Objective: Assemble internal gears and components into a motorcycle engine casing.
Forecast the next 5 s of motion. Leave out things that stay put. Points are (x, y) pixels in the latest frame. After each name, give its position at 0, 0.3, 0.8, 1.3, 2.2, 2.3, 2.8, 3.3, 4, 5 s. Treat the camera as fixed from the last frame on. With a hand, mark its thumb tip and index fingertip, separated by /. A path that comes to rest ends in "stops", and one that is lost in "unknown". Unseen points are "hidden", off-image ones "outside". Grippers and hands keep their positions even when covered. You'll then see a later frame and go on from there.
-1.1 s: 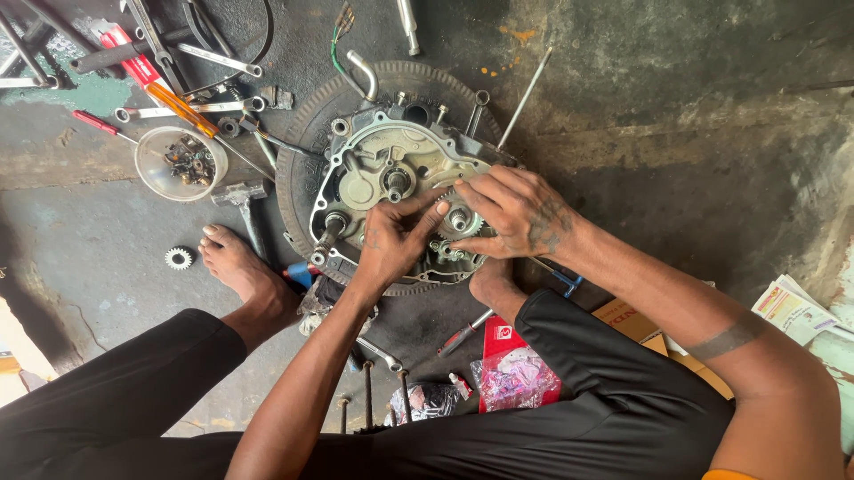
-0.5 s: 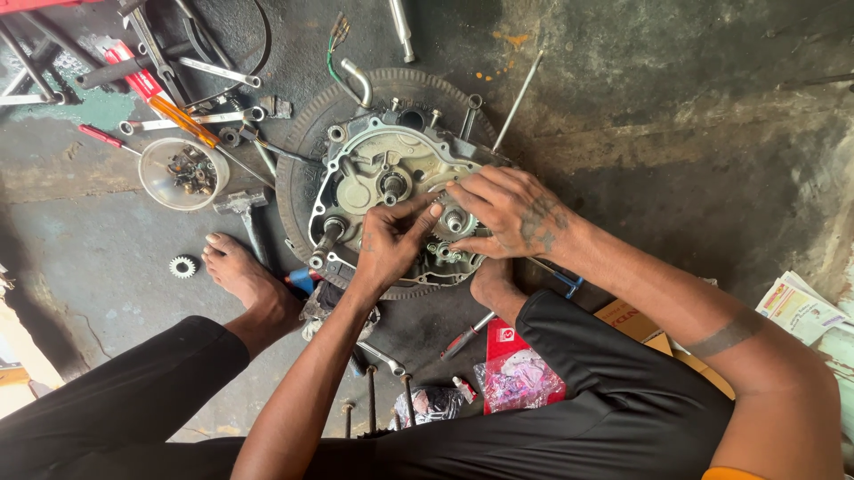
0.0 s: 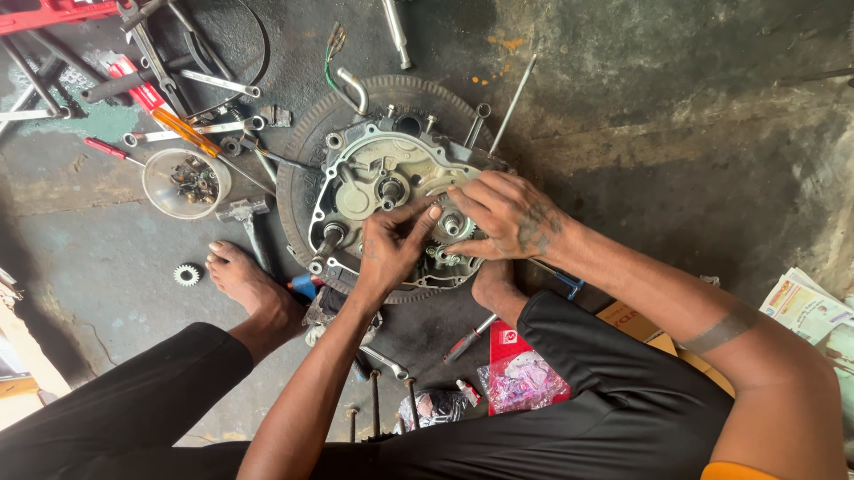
blue-handled T socket wrench: (559, 275) (559, 275) (559, 275) (559, 275) (559, 275) (559, 275) (559, 275) (559, 275) (713, 271) (582, 239)
left hand: (437, 210)/(433, 197) (437, 209)/(432, 199) (440, 211)/(434, 199) (440, 215)/(435, 201) (443, 217)/(440, 183) (442, 216)/(439, 181) (444, 214)/(451, 190) (451, 238)/(457, 191) (465, 268)/(464, 198) (464, 259)/(454, 192)
right hand: (456, 254)/(454, 190) (456, 256)/(455, 189) (457, 257)/(454, 189) (459, 260)/(454, 189) (463, 264)/(454, 190) (463, 261)/(453, 192) (502, 221)/(491, 184) (632, 246)/(610, 264) (716, 222)/(717, 202) (580, 253)/(572, 226)

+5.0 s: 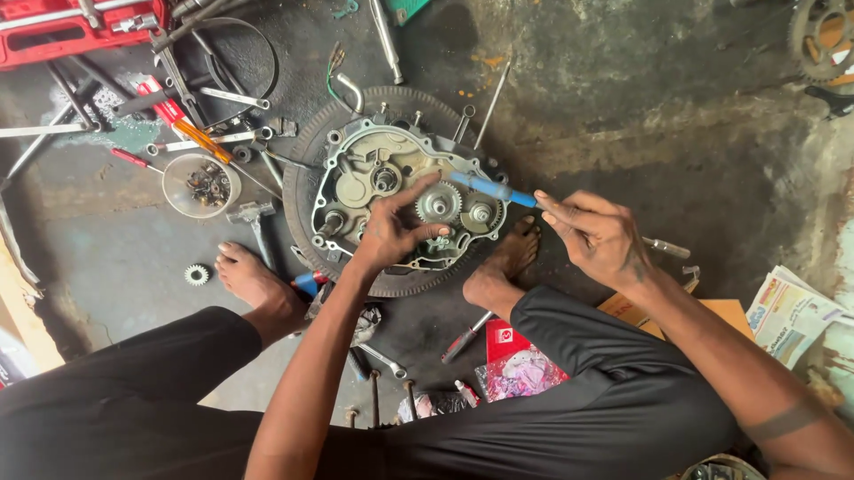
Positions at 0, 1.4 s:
right hand: (549, 218)/(539, 192) (545, 222)/(520, 199)

